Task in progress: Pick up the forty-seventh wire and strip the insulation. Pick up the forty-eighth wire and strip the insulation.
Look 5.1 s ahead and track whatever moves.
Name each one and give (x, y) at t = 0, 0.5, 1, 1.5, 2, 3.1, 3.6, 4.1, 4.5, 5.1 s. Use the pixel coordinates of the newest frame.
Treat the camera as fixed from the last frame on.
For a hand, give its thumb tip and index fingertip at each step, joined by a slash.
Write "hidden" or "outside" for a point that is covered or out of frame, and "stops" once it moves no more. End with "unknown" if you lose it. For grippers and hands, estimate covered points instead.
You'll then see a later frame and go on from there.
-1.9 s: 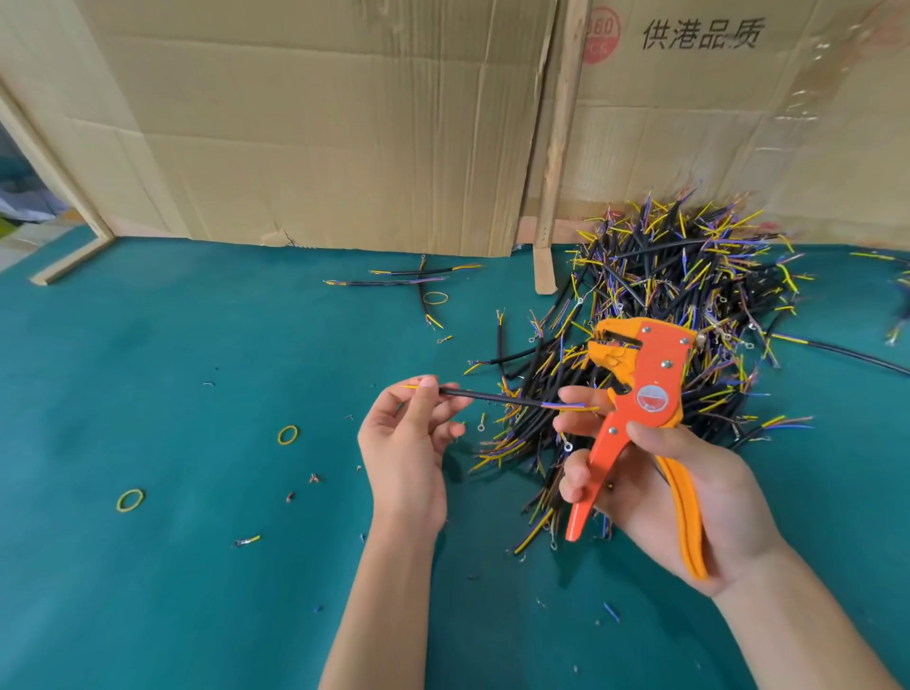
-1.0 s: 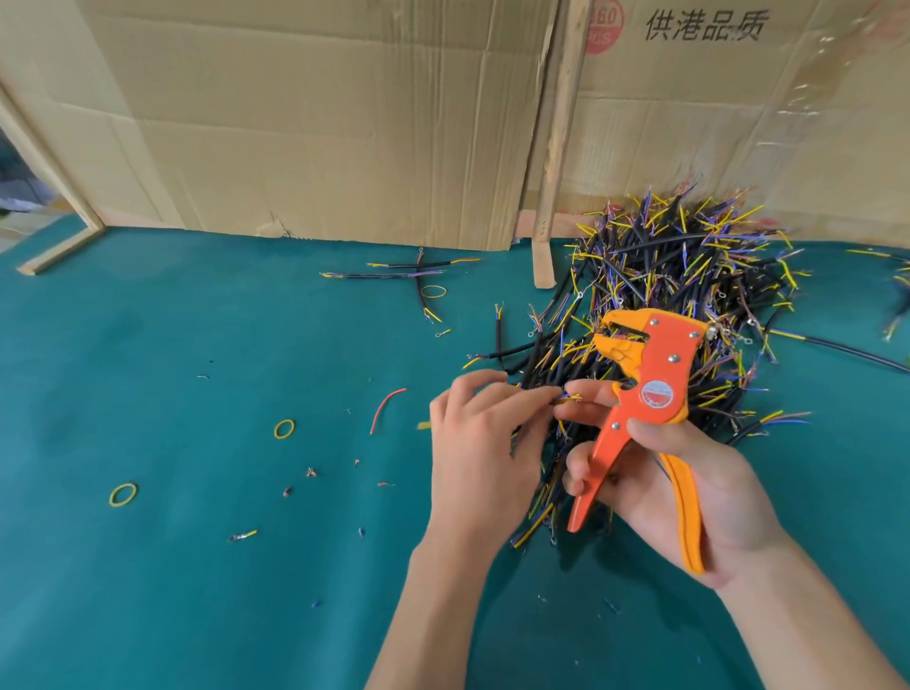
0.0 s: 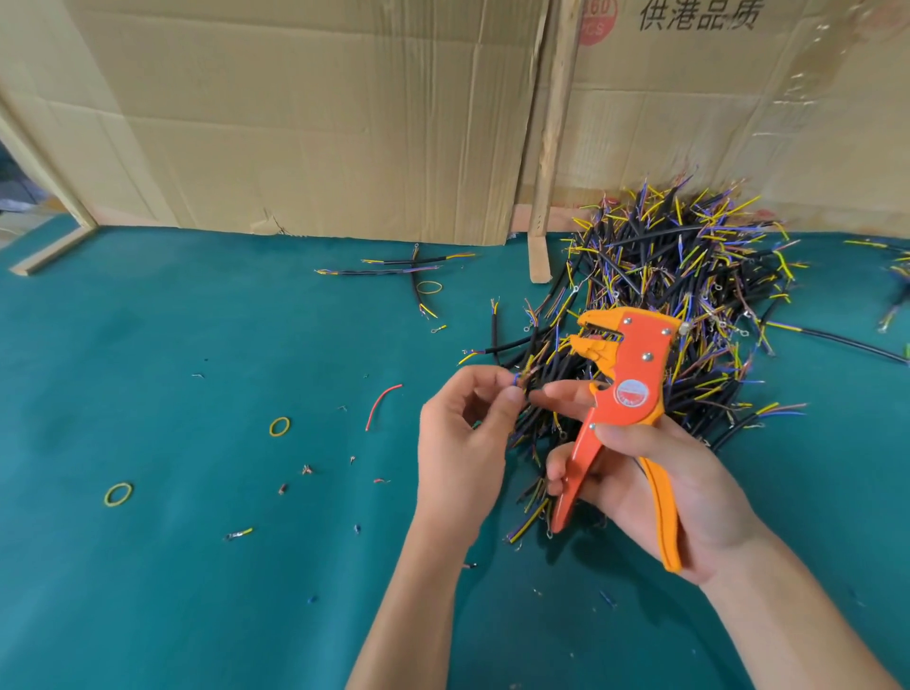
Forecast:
orange wire stripper: (630, 394) (588, 418) (577, 427) (606, 408) (603, 414) (596, 413) (610, 404) (622, 397) (616, 398) (613, 400)
short black wire with colored ends: (479, 414) (459, 410) (465, 416) (463, 416) (462, 417) (466, 414) (508, 471) stops
short black wire with colored ends: (415, 283) (415, 283) (415, 283) (415, 283) (415, 283) (415, 283) (420, 289) (423, 294) (436, 386) (405, 413)
left hand: (514, 387)/(518, 390) (488, 388)/(490, 392) (492, 393)/(500, 389) (496, 393)/(503, 391) (495, 387)/(504, 388) (503, 393)/(513, 385) (548, 367)/(572, 343) (401, 325)/(405, 324) (453, 434)/(442, 448) (405, 362)/(400, 375)
right hand: (592, 433)/(543, 397) (552, 469)/(511, 446) (527, 478)/(523, 476) (558, 439)/(561, 451) (565, 466)/(550, 447) (547, 430)/(568, 470) unknown

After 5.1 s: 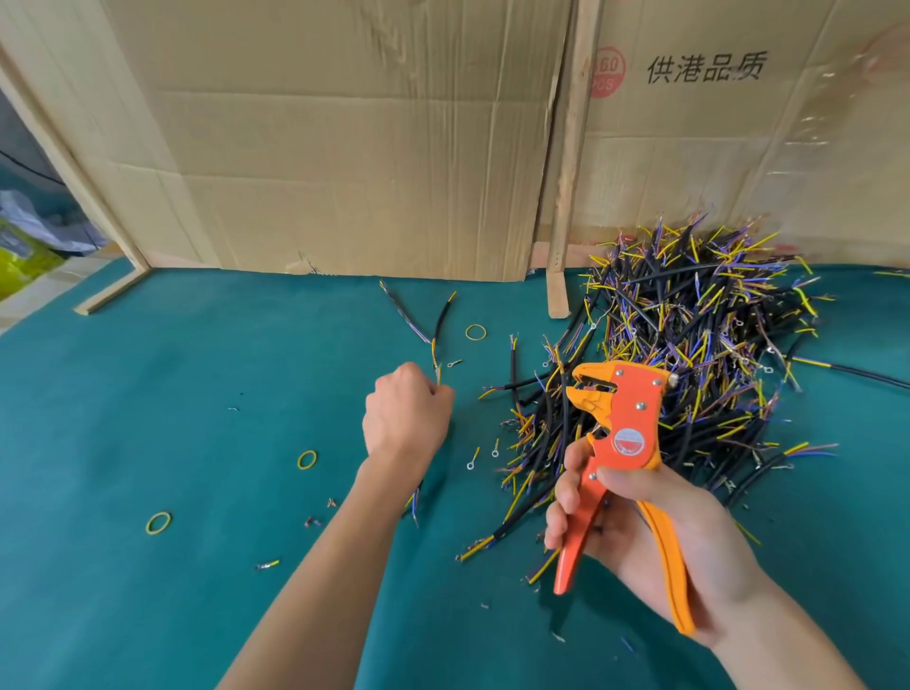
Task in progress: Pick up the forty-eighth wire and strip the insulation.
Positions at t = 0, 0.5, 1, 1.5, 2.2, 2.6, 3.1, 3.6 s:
orange wire stripper: (627, 442) (617, 448) (675, 426) (658, 434) (629, 447) (615, 469) (601, 472) (605, 463)
short black wire with colored ends: (425, 450) (493, 434) (534, 467) (516, 479) (504, 472) (488, 464) stops
left hand: (426, 398)/(421, 410) (435, 394)/(435, 400) (560, 444)/(580, 443) (554, 452)/(565, 450) (540, 436)/(549, 451) (511, 421)/(524, 440) (511, 424)/(523, 439) (521, 429)/(529, 436)
right hand: (587, 480)/(558, 463) (585, 506)/(533, 470) (643, 460)/(573, 423) (613, 467)/(573, 434) (586, 475)/(552, 455) (585, 538)/(558, 514) (561, 552)/(553, 519) (547, 482)/(605, 532)

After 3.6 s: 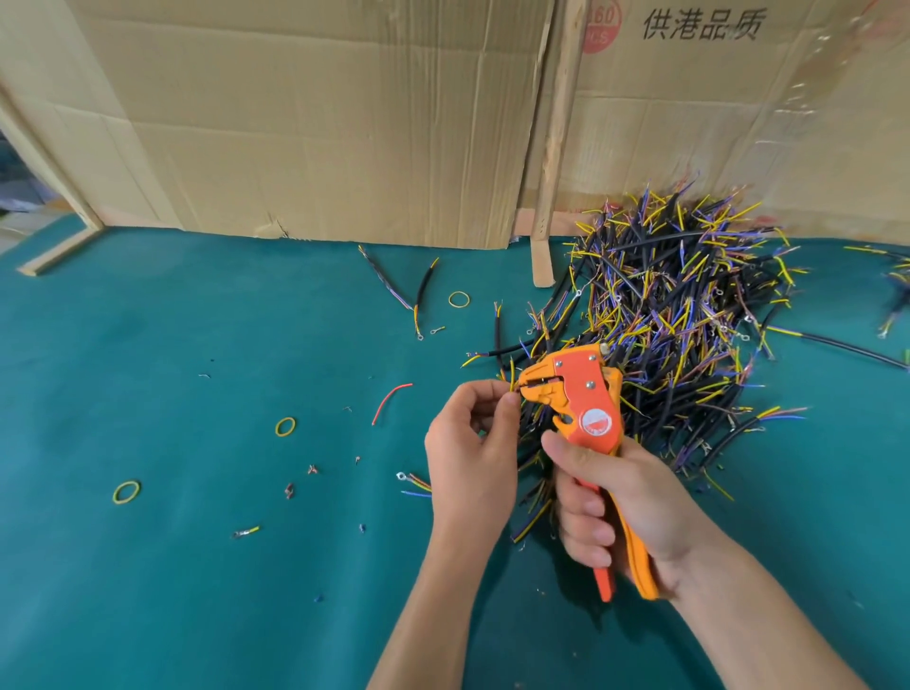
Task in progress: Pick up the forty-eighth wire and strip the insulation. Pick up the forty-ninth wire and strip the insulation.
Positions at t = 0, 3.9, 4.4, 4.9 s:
orange wire stripper: (594, 424) hidden (595, 410) (615, 406)
short black wire with colored ends: (421, 293) hidden (493, 414) (515, 449)

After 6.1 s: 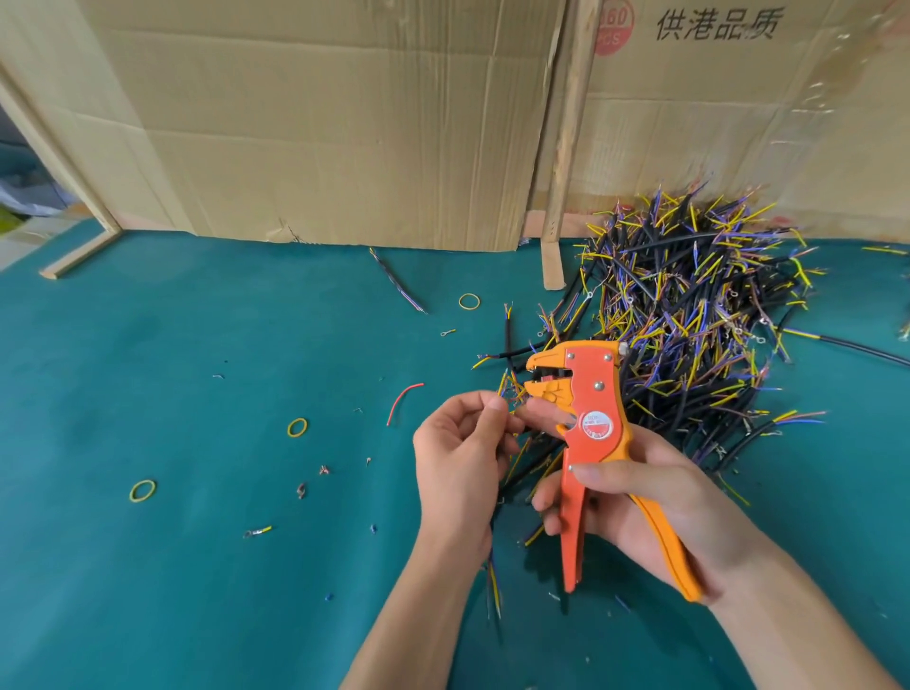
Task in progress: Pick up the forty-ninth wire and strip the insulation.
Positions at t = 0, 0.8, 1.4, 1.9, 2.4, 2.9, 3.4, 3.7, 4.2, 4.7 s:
orange wire stripper: (596, 427) (604, 437) (628, 410) (605, 422) (584, 434) (590, 437) (597, 431) (578, 441) (581, 436) (586, 436)
short black wire with colored ends: (492, 498) (486, 494) (481, 490) (477, 485) (474, 487) (489, 482) (486, 480) (484, 477) (481, 477) (488, 484)
left hand: (495, 405)/(506, 412) (510, 405)/(518, 416) (491, 408)/(498, 401) (493, 401)/(502, 403) (482, 404)/(492, 402) (492, 408)/(504, 406) (483, 406)/(494, 401) (475, 402)/(490, 400) (473, 405)/(488, 403) (493, 407)/(505, 402)
right hand: (563, 475)/(522, 409) (564, 464)/(527, 457) (601, 449)/(565, 427) (587, 477)/(539, 432) (564, 482)/(522, 445) (551, 490)/(525, 455) (559, 472)/(531, 446) (545, 493)/(513, 465) (552, 492)/(519, 454) (544, 468)/(517, 457)

